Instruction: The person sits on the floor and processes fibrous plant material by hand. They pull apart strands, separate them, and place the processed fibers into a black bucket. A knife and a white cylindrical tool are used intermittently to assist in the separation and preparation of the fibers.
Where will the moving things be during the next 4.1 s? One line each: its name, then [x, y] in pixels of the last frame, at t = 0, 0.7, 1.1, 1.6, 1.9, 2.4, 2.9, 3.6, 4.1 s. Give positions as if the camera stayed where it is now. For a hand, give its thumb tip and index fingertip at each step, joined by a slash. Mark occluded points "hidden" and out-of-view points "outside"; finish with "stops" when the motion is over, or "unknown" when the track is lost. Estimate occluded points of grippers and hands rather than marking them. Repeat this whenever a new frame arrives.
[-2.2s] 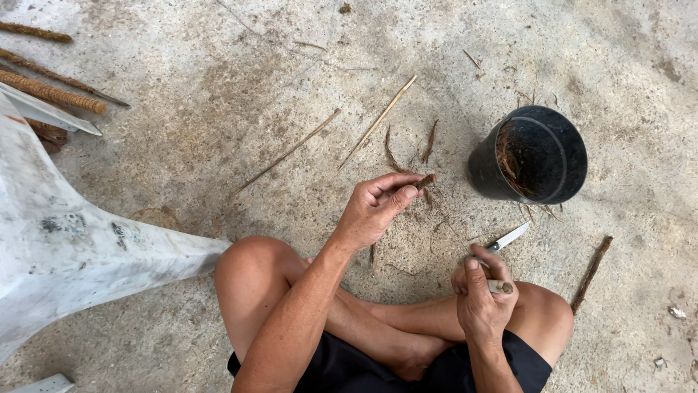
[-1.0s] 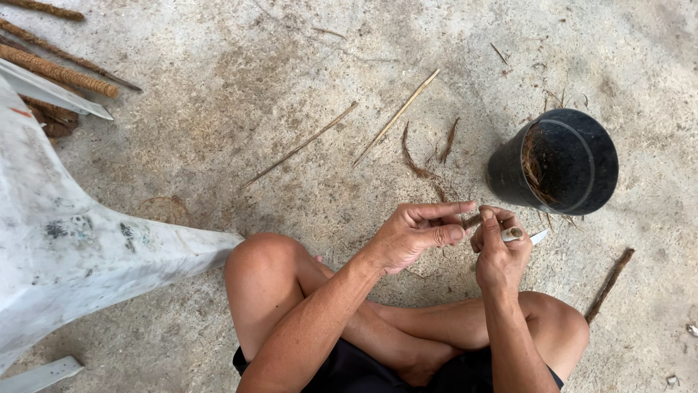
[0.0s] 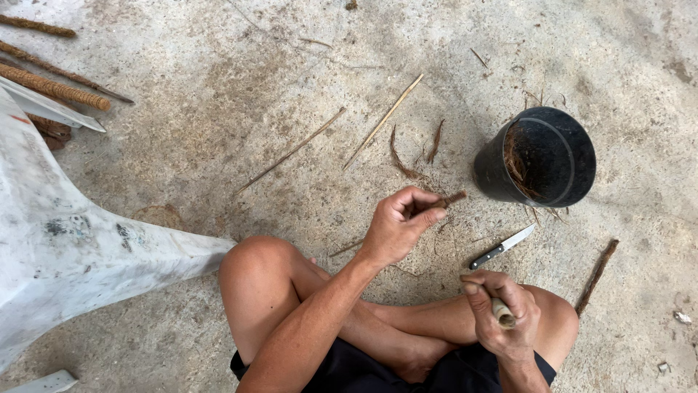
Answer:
thin stick wrapped in brown fiber: [438, 204] [436, 213] [434, 218] [460, 268] [464, 254] [462, 235] [454, 224] [444, 217] [446, 222]
small white cylindrical tube: [498, 310] [504, 290] [487, 302] [522, 234] [516, 229] [493, 255] [493, 256] [461, 240] [435, 252]
left hand: [441, 218]/[440, 211] [447, 222]/[452, 207] [447, 226]/[448, 213] [466, 283]/[481, 268] [461, 264]/[474, 252] [449, 241]/[457, 232] [440, 228]/[445, 222] [432, 221]/[436, 215] [439, 232]/[443, 227]
right hand: [468, 280]/[473, 282] [477, 268]/[473, 268] [452, 282]/[451, 278] [488, 211]/[489, 210] [488, 212]/[484, 212] [466, 245]/[462, 243] [505, 244]/[482, 242] [448, 240]/[457, 232] [461, 214]/[434, 192]

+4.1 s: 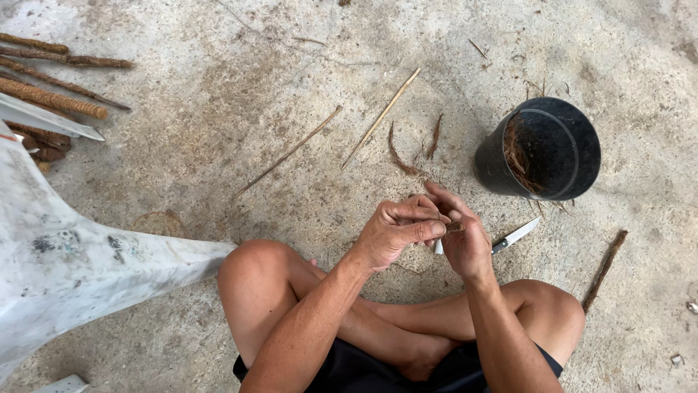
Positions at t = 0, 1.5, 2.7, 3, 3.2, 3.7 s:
thin stick wrapped in brown fiber: [443, 219] [441, 205] [448, 215] [448, 213] [448, 212] [443, 210]
left hand: [437, 230]/[441, 225] [426, 223]/[428, 214] [430, 238]/[432, 231] [431, 236]/[432, 230] [430, 236]/[432, 230] [424, 225]/[422, 221]
right hand: [460, 210]/[432, 189] [459, 249]/[457, 243] [450, 234]/[445, 223] [457, 235]/[449, 225] [453, 231]/[447, 226] [447, 228]/[446, 223]

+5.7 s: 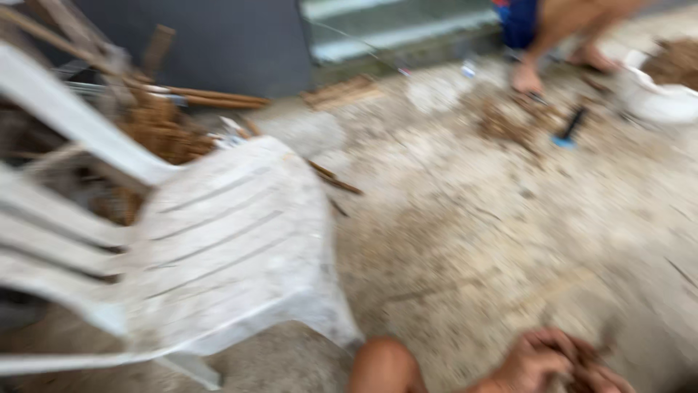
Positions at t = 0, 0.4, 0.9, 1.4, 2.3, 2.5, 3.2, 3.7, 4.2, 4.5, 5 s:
thin stick wrapped in brown fiber: [581, 356] [607, 369] [611, 369] [618, 372] [627, 380] [630, 378] [641, 384] [638, 379] [641, 381] [642, 378] [632, 373]
left hand: [551, 357]/[553, 355] [589, 371]/[585, 367] [594, 368]/[588, 350] [605, 370]/[603, 354] [612, 386]/[621, 386] [616, 388]/[625, 384] outside [626, 389]/[630, 392] [626, 391]/[633, 392] [627, 392]/[634, 392] [625, 387]/[625, 374]
right hand: [592, 373]/[590, 365] outside/[619, 390] outside/[621, 388] outside outside outside outside outside outside outside outside

